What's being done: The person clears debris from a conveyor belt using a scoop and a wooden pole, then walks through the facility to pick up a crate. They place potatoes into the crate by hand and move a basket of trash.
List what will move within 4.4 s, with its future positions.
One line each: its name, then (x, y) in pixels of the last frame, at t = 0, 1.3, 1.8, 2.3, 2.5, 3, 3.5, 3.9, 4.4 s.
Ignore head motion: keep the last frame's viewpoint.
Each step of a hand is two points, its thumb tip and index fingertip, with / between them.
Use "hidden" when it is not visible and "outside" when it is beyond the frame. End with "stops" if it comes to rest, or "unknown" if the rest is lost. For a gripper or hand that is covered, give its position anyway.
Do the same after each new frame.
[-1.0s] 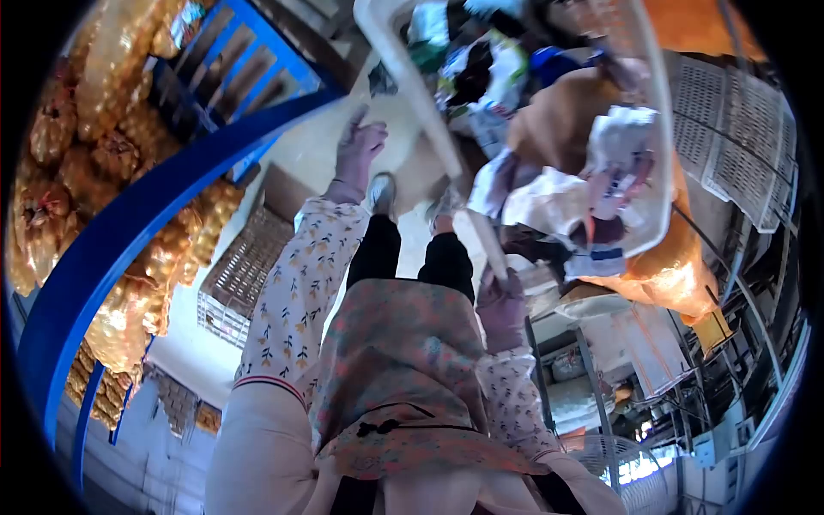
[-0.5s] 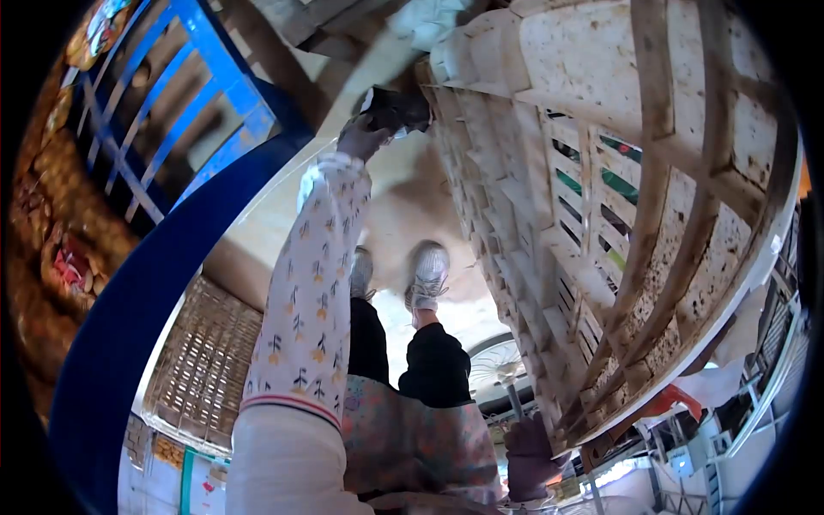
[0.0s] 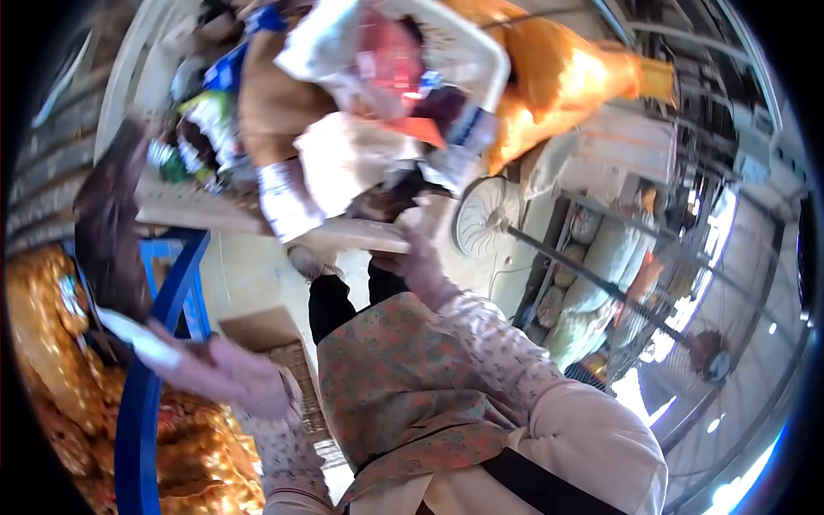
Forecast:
white plastic basket of trash: (309, 116) (304, 112) (283, 84) stops
potato: hidden (508, 205) (572, 423) outside outside hidden hidden hidden hidden
left hand: (222, 318)/(156, 307) (402, 193)/(394, 186) (590, 411)/(600, 390) outside outside (109, 266)/(125, 250) (126, 317)/(131, 300) (321, 436)/(326, 430) (336, 454)/(343, 436)
right hand: (407, 227)/(386, 226) (505, 190)/(481, 196) (560, 437)/(545, 421) (336, 492)/(340, 511) outside unknown

